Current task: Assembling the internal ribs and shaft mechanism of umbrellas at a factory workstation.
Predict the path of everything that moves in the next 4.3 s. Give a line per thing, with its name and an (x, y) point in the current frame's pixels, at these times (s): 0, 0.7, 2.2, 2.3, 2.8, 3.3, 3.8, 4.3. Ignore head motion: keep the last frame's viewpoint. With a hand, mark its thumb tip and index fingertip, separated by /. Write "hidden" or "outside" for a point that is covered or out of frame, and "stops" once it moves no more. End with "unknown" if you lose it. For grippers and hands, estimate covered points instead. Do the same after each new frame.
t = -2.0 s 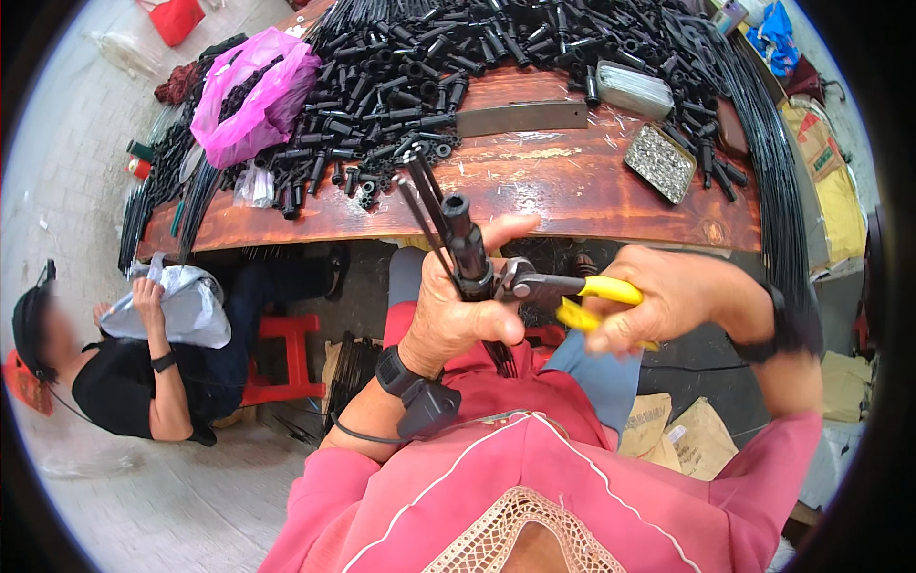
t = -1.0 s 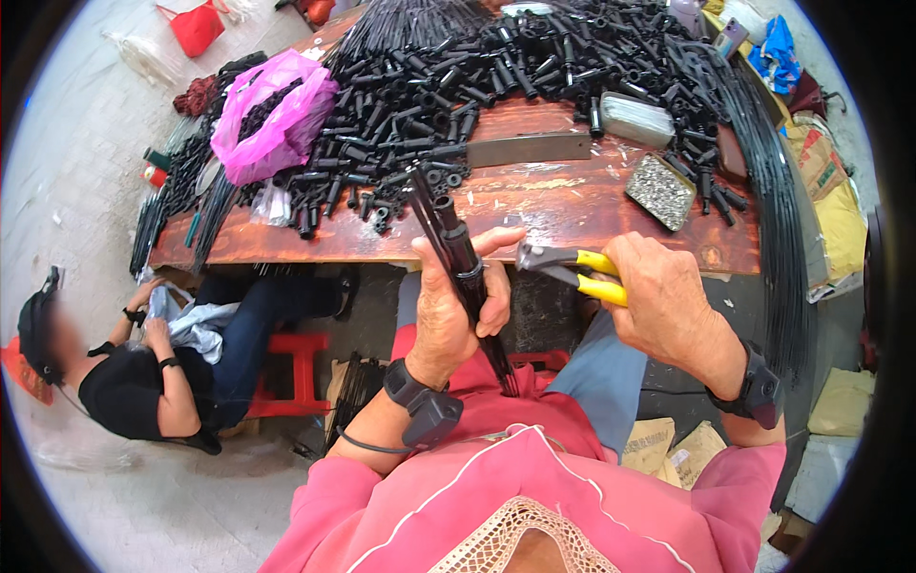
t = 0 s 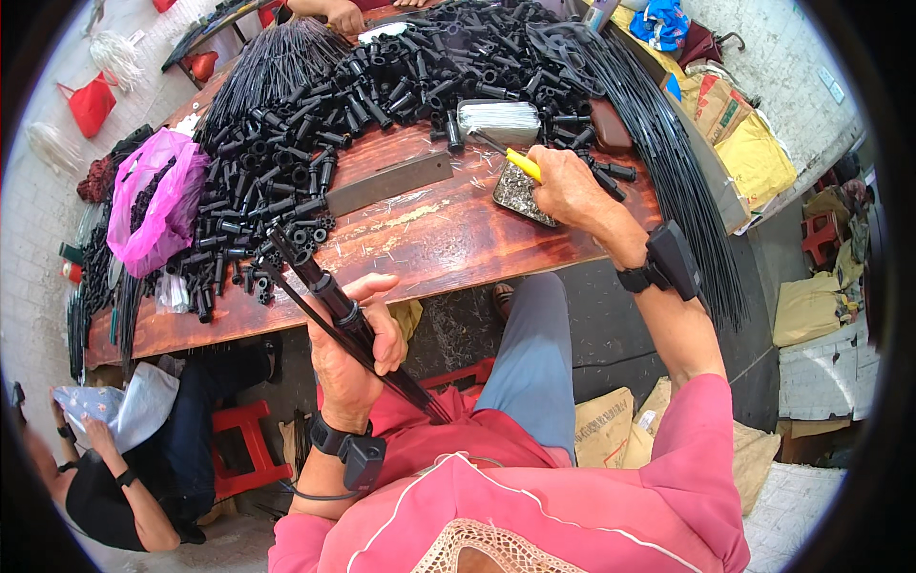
yellow-handled pliers: (517, 159) (531, 144) (414, 238) (412, 235) (422, 248) (407, 240) (398, 239) (410, 246)
left hand: (295, 302)/(392, 278) (292, 307)/(388, 278) (297, 308)/(376, 268) (296, 308)/(368, 266) stops
right hand: (542, 179)/(535, 169) (527, 192)/(523, 177) (371, 313)/(364, 268) (371, 312)/(361, 266) (367, 303)/(370, 266) (363, 310)/(355, 269) (362, 307)/(351, 280) (369, 306)/(352, 279)

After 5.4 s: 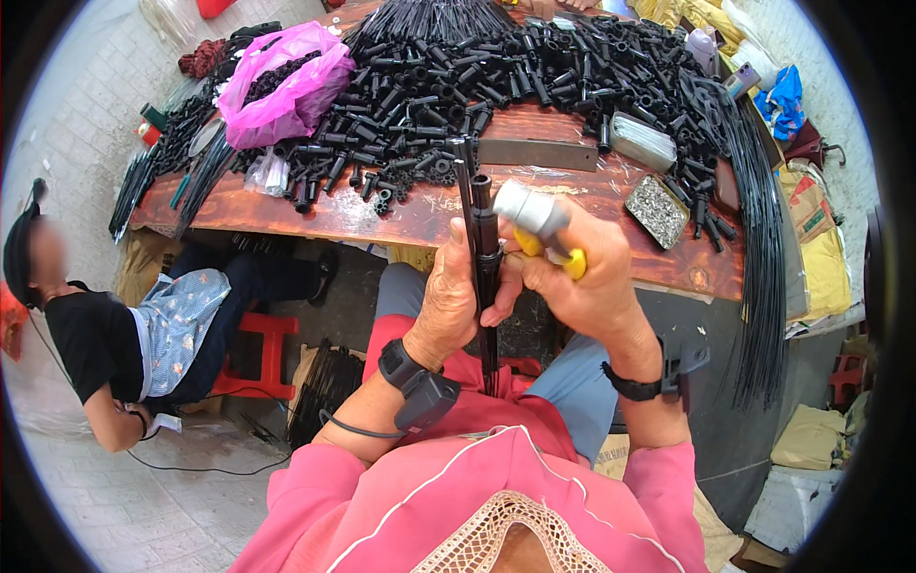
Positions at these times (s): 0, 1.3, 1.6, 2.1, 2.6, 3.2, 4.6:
black umbrella rib assembly: (485, 265) (455, 266) (454, 266) (448, 265) (452, 265) (452, 265) (503, 248)
yellow-handled pliers: (544, 232) (536, 266) (537, 268) (535, 277) (534, 266) (526, 252) (580, 224)
left hand: (436, 229)/(521, 237) (403, 216)/(513, 227) (404, 219)/(514, 232) (397, 215)/(504, 224) (411, 219)/(509, 237) (403, 205)/(500, 212) (501, 306)/(523, 297)
right hand: (525, 256)/(514, 225) (586, 288)/(561, 223) (585, 281)/(563, 219) (566, 293)/(561, 246) (578, 275)/(586, 262) (570, 264)/(577, 252) (442, 468)/(444, 485)

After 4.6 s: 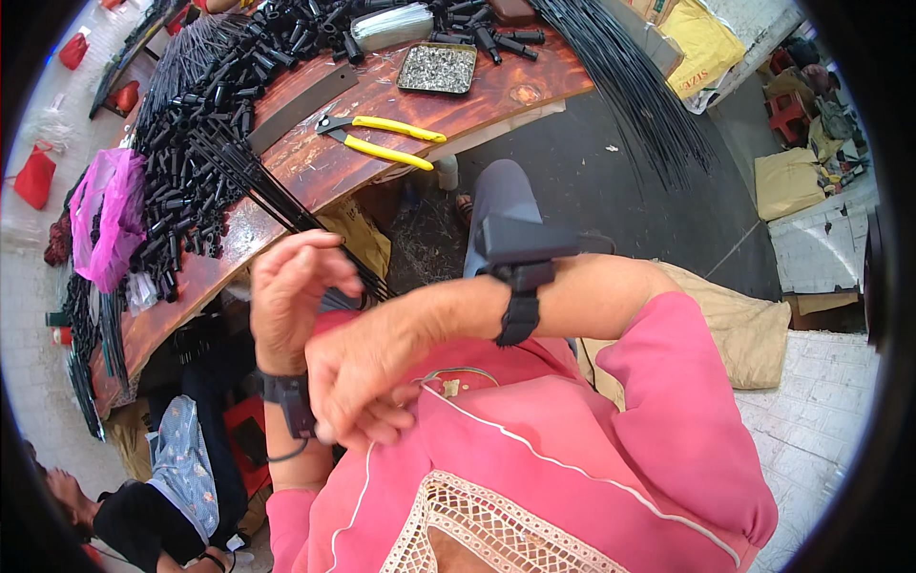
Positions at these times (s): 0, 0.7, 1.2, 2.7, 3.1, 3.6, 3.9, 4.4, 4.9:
black umbrella rib assembly: (286, 211) (286, 211) (286, 211) (286, 211) (277, 305) (343, 198) (333, 200) (317, 189) (317, 189)
left hand: (308, 258)/(333, 235) (443, 341)/(482, 312) (435, 333)/(495, 286) (392, 273)/(382, 234) (281, 277)/(290, 277) (399, 222)/(389, 213) (363, 251)/(339, 234) (460, 261)/(463, 175) (524, 218)/(486, 169)
right hand: (346, 436)/(373, 451) (330, 480)/(373, 490) (363, 310)/(371, 318) (373, 102)/(368, 127) (358, 162)/(364, 184) (409, 83)/(400, 106) (412, 71)/(412, 84) (345, 58)/(316, 81) (383, 9)/(398, 17)

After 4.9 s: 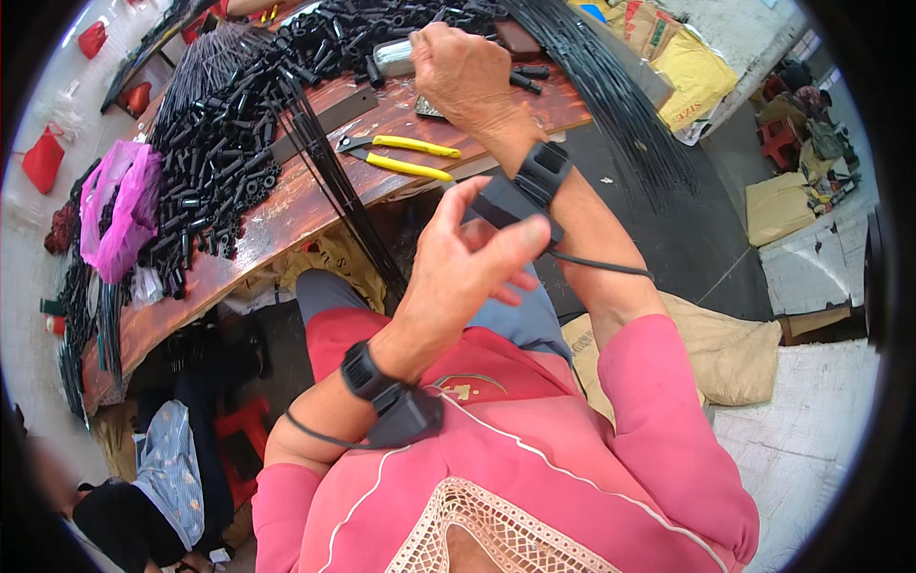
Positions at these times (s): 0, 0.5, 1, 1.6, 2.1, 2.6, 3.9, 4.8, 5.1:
left hand: (535, 228)/(498, 189) (529, 192)/(513, 177) (484, 221)/(477, 187) (544, 237)/(547, 230) (646, 268)/(631, 258) (549, 156)/(539, 163) (556, 266)/(560, 238) (446, 259)/(432, 215) (454, 247)/(439, 207)
right hand: (414, 39)/(425, 47) (443, 82)/(440, 90) (425, 61)/(405, 71) (411, 114)/(424, 116) (401, 123)/(410, 118) (488, 120)/(483, 132) outside (392, 71)/(368, 95) (352, 103)/(362, 101)

